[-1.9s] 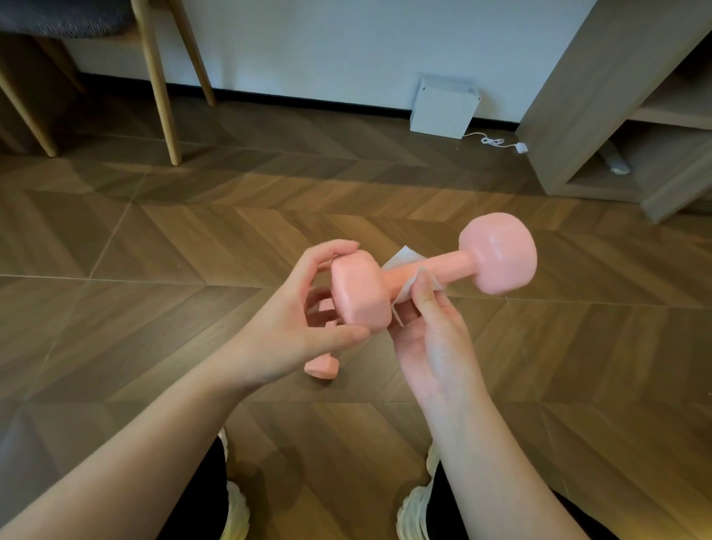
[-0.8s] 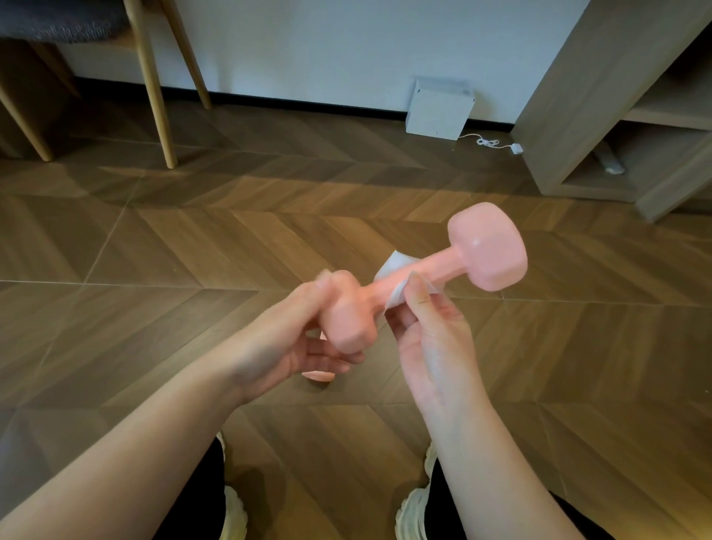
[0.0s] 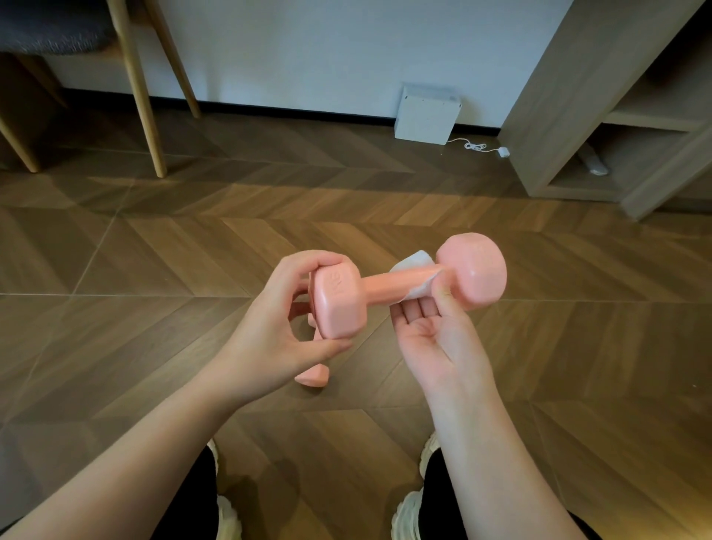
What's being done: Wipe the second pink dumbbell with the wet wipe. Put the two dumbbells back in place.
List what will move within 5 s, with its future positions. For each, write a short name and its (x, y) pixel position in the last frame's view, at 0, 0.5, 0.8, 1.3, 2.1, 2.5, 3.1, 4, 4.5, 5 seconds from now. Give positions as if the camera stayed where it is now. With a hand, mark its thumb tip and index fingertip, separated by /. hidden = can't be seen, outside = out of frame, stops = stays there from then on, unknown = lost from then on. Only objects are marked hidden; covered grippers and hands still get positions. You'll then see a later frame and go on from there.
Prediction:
pink dumbbell: (404, 285) (405, 291) (396, 296) (385, 300) (401, 303) (324, 374) (309, 368) (340, 359) (370, 348) (361, 349)
white wet wipe: (415, 276) (424, 276) (400, 282) (350, 298) (377, 317) (340, 386) (341, 373) (368, 378) (382, 359) (373, 359)
left hand: (351, 344)/(342, 263) (320, 282)/(362, 334) (323, 295)/(378, 338) (336, 319)/(316, 301) (323, 299)/(353, 331) (326, 331)/(339, 352) (319, 330)/(315, 338) (342, 324)/(345, 332) (318, 336)/(312, 342) (322, 341)/(318, 344)
right hand: (435, 271)/(420, 263) (447, 269)/(424, 258) (417, 276)/(396, 268) (351, 314)/(349, 303) (373, 318)/(364, 307) (316, 406)/(312, 397) (331, 386)/(336, 408) (334, 366)/(343, 379) (365, 353)/(368, 358) (357, 351)/(361, 356)

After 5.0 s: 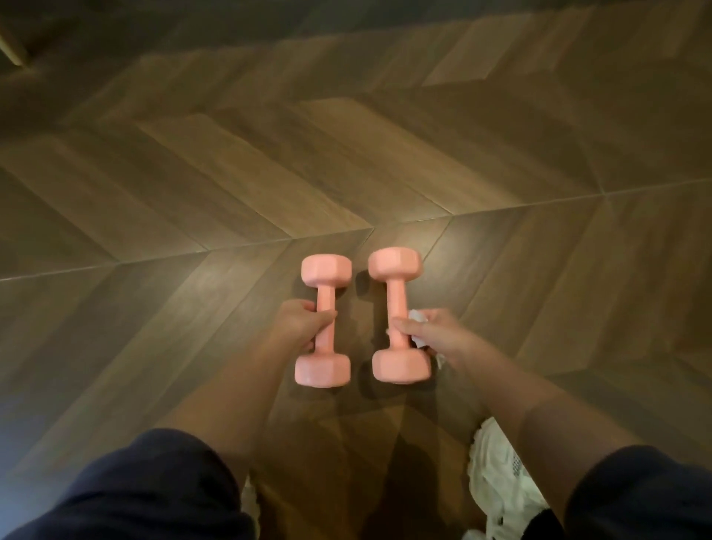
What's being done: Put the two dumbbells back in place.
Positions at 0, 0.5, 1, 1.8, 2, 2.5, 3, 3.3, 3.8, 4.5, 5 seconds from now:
pink dumbbell: (397, 314) (469, 257) hidden hidden hidden outside outside outside outside outside outside
pink dumbbell: (325, 318) (333, 286) outside outside outside outside outside outside outside outside outside
white wet wipe: (418, 328) (496, 287) hidden hidden hidden outside outside outside outside outside hidden
left hand: (331, 310)/(326, 315) (341, 271)/(341, 271) unknown
right hand: (391, 321)/(397, 322) (455, 283)/(452, 290) unknown

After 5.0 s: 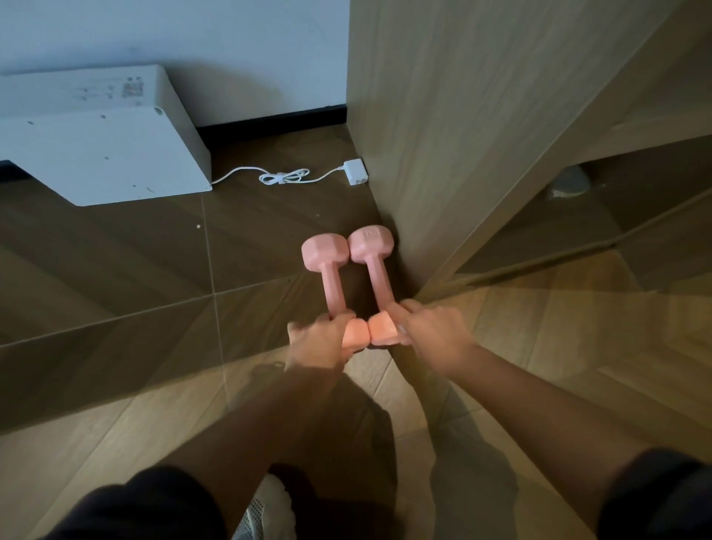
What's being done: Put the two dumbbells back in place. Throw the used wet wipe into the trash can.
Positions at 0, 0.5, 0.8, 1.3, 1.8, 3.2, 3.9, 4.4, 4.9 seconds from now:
pink dumbbell: (380, 284) (378, 256) (378, 256) (378, 255) (378, 254) (383, 257) stops
pink dumbbell: (334, 291) (333, 263) (333, 262) (333, 260) (333, 261) (338, 264) stops
left hand: (348, 344)/(356, 311) (346, 310)/(353, 281) (350, 310)/(355, 281) (349, 309)/(352, 281) (355, 320)/(346, 267) unknown
right hand: (405, 337)/(387, 301) (412, 293)/(393, 265) (409, 293)/(394, 270) (404, 290)/(391, 268) (409, 302)/(408, 288) unknown

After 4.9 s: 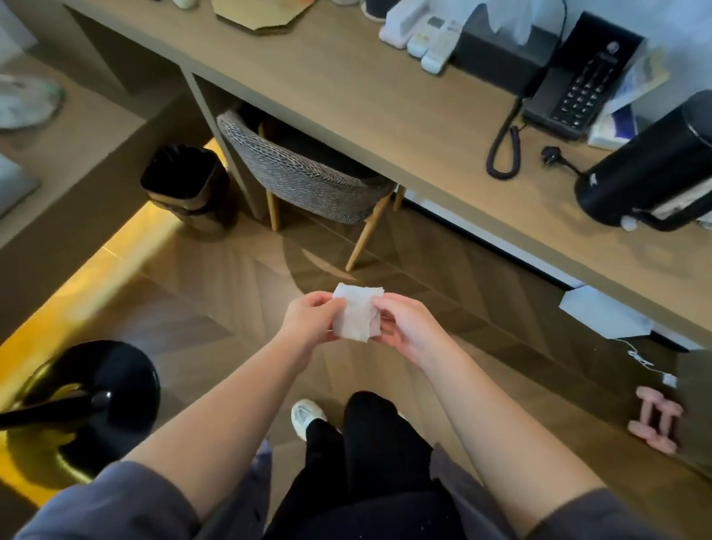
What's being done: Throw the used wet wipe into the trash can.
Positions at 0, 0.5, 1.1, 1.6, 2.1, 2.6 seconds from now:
white wet wipe: (357, 312) (227, 206) (129, 103) (91, 86) (132, 140) (180, 178)
left hand: (341, 301)/(345, 303) (212, 196)/(218, 199) (115, 79)/(124, 89) (87, 67)/(92, 76) (133, 130)/(134, 129) (176, 173)/(179, 173)
right hand: (374, 301)/(367, 298) (242, 198)/(235, 197) (147, 107)/(147, 109) (107, 95)/(105, 97) (137, 149)/(131, 149) (181, 184)/(186, 185)

